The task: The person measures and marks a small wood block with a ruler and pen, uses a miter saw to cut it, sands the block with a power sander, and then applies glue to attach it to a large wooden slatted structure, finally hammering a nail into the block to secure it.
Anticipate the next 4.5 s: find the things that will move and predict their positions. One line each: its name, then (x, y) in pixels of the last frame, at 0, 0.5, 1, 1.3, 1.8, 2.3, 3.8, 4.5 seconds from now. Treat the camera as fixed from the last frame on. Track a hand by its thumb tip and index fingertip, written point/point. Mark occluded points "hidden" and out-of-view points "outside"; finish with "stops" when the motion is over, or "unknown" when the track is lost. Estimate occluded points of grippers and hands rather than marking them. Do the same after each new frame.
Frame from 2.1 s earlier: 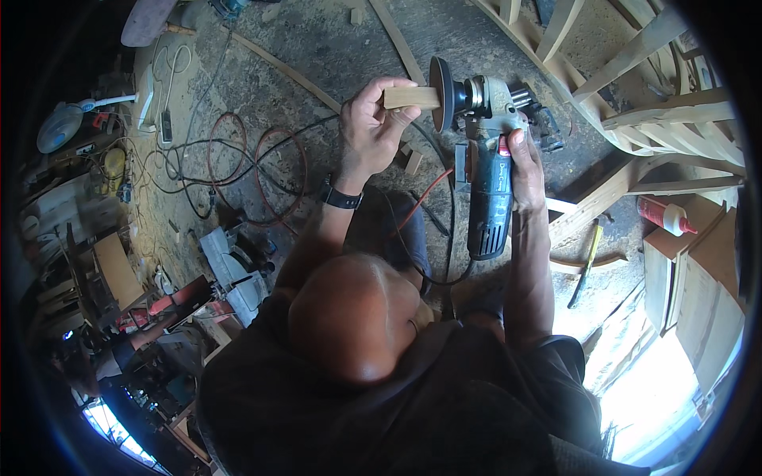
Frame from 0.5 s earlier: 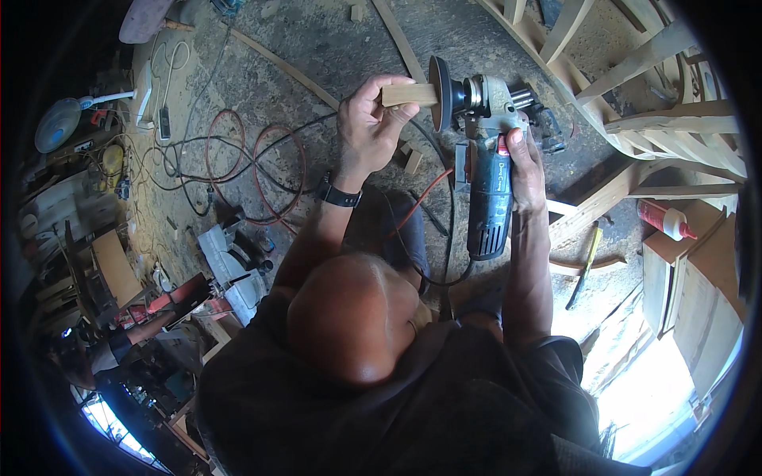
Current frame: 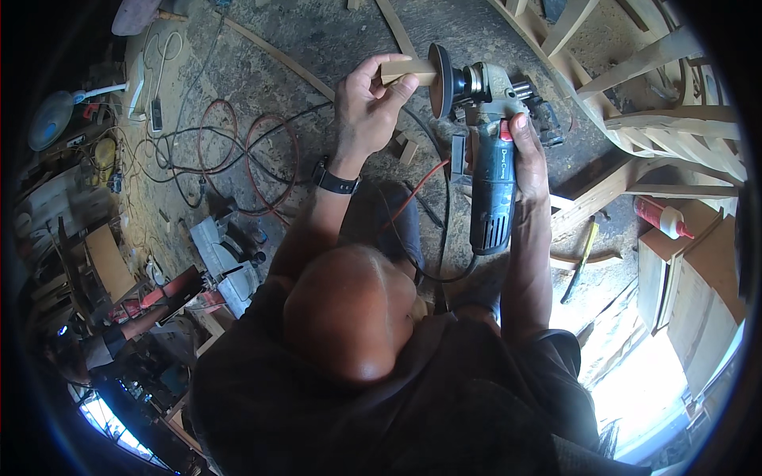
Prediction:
small wood block: (407, 73) (403, 65) (370, 46) (347, 41) (330, 37) (308, 37) (395, 74) (397, 73)
teal angle grinder with sanding disc: (492, 151) (499, 149) (500, 150) (478, 128) (456, 54) (448, 90) (483, 147) (485, 148)
left hand: (414, 78)/(406, 61) (406, 67)/(393, 46) (381, 57)/(362, 38) (355, 54)/(343, 37) (307, 39)/(327, 23) (278, 40)/(305, 26) (400, 78)/(394, 64) (402, 77)/(395, 61)
right hand: (519, 115)/(497, 103) (531, 111)/(493, 108) (513, 120)/(489, 114) (501, 101)/(461, 104) (475, 49)/(456, 43) (460, 97)/(437, 97) (510, 104)/(476, 106) (506, 110)/(490, 96)

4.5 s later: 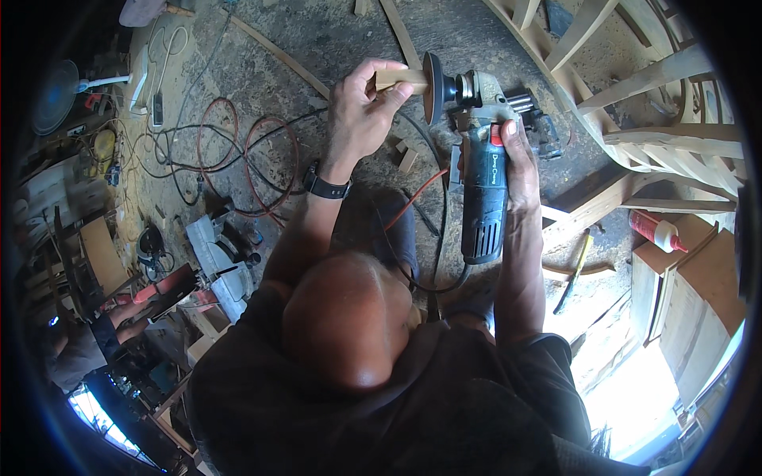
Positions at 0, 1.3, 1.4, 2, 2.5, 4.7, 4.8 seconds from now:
small wood block: (401, 81) (399, 83) (399, 82) (405, 91) (397, 91) (683, 156) (683, 155)
teal angle grinder with sanding disc: (485, 159) (484, 156) (484, 156) (485, 155) (479, 146) (528, 125) (528, 125)
left hand: (406, 86)/(400, 69) (402, 86)/(396, 69) (403, 86)/(396, 70) (410, 96)/(403, 78) (399, 93)/(394, 76) (684, 182)/(699, 153) (684, 180)/(701, 149)
right hand: (507, 123)/(492, 108) (509, 119)/(493, 107) (508, 119)/(492, 107) (504, 119)/(492, 107) (497, 107)/(480, 102) (673, 161)/(687, 160) (672, 161)/(687, 159)

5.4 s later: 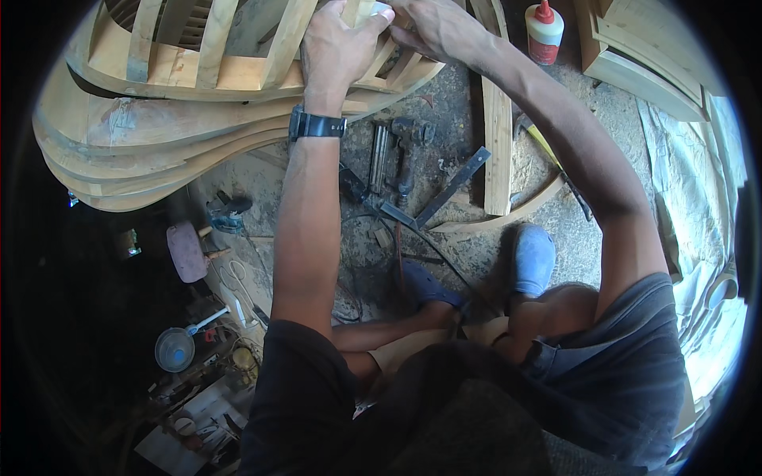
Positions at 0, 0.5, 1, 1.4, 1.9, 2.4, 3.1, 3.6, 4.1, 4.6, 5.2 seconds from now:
small wood block: (380, 8) (375, 18) (370, 27) (370, 29) (369, 31) (365, 30) (368, 34) (366, 34) stops
left hand: (386, 15)/(367, 11) (377, 10)/(360, 14) (379, 26)/(353, 24) (378, 28)/(349, 27) (374, 30)/(348, 30) (371, 30)/(341, 31) (371, 26)/(360, 26) (360, 25)/(342, 23) (368, 25)/(337, 21) (357, 22)/(331, 15) (402, 115)/(375, 93)
right hand: (393, 34)/(397, 21) (400, 23)/(394, 21) (387, 34)/(381, 26) (412, 42)/(410, 10) (366, 48)/(370, 28) (383, 31)/(368, 28) (387, 31)/(368, 25) (387, 30)/(366, 26) (430, 18)/(408, 0) (429, 26)/(427, 18) (427, 29)/(429, 32)

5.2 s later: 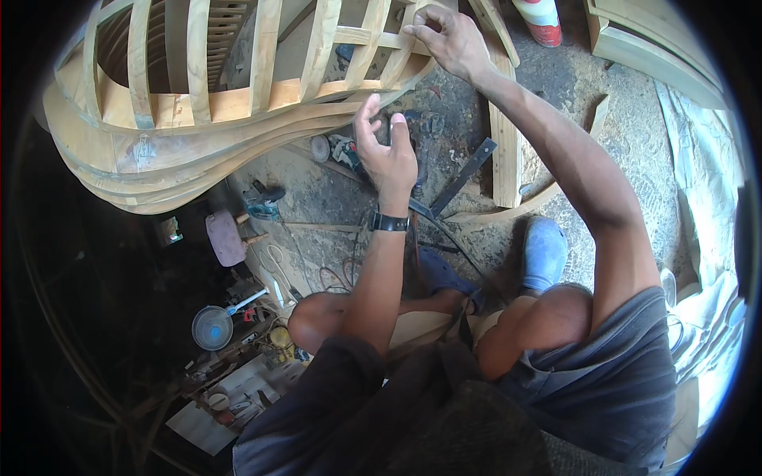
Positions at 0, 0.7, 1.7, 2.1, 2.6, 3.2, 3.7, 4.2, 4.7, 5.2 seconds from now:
small wood block: (352, 36) (352, 35) (385, 70) (398, 85) (412, 132) (428, 131) (411, 124) (415, 129) (412, 133) (406, 134)
red and white glue bottle: (539, 18) (539, 18) (539, 18) (539, 18) (539, 18) outside (338, 27) (275, 141) stops
left hand: (399, 114)/(372, 95) (352, 32)/(327, 31) (340, 48)/(315, 40) (398, 86)/(383, 71) (390, 138)/(387, 121) (431, 136)/(416, 118) (420, 131)/(399, 113) (422, 134)/(405, 117) (420, 138)/(402, 120) (416, 139)/(397, 121)
right hand: (416, 24)/(421, 26) (436, 9)/(431, 6) (365, 40)/(363, 26) (415, 98)/(400, 82) (592, 38)/(554, 47) (565, 2)/outside outside (290, 135)/(285, 51) (287, 148)/(282, 80) (274, 154)/(270, 95)

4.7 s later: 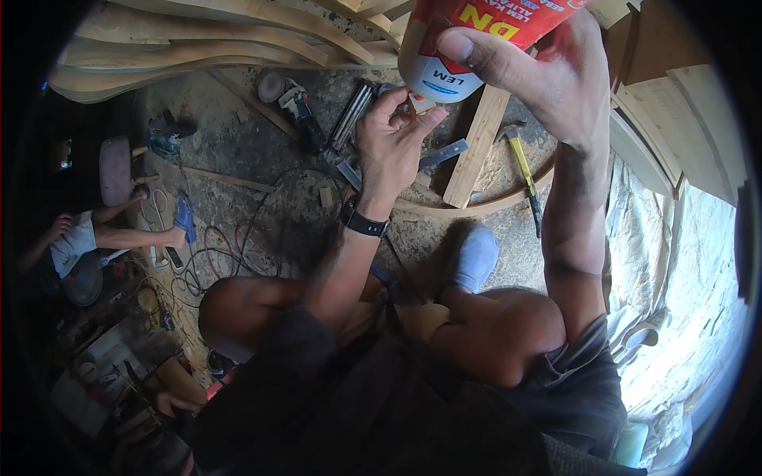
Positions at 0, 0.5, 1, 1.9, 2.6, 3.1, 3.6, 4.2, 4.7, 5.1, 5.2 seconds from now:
small wood block: (421, 104) (413, 102) (414, 95) (418, 95) (416, 94) (413, 91) (406, 93) (399, 80) (391, 80) stops
red and white glue bottle: (476, 33) (460, 30) (464, 25) (477, 21) (469, 19) (482, 15) (486, 20) (533, 17) (526, 22) (537, 16) (562, 14)
left hand: (443, 111)/(426, 87) (438, 111)/(418, 86) (439, 106)/(419, 80) (439, 106)/(421, 79) (441, 104)/(419, 77) (433, 102)/(417, 74) (430, 101)/(412, 73) (357, 81)/(386, 70) (353, 80)/(385, 70) stops
right hand: (453, 37)/outside (441, 29)/outside (452, 1)/outside outside outside outside outside outside outside outside outside

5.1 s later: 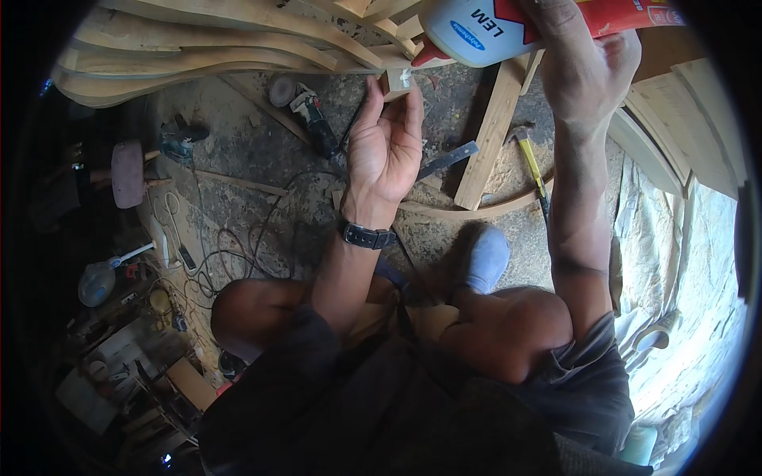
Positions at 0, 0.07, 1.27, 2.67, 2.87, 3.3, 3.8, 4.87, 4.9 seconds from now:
small wood block: (395, 82) (396, 81) (429, 16) outside outside outside outside stops
red and white glue bottle: (533, 18) (558, 14) (568, 72) (597, 85) stops
left hand: (356, 84)/(392, 74) (358, 82)/(394, 72) (456, 24)/(429, 5) (466, 7)/outside (465, 9)/outside (461, 2)/outside outside outside outside
right hand: outside outside (571, 93)/(557, 79) (455, 10)/outside (458, 10)/outside (449, 8)/outside (452, 5)/outside (449, 8)/(440, 2) (452, 8)/(441, 3)

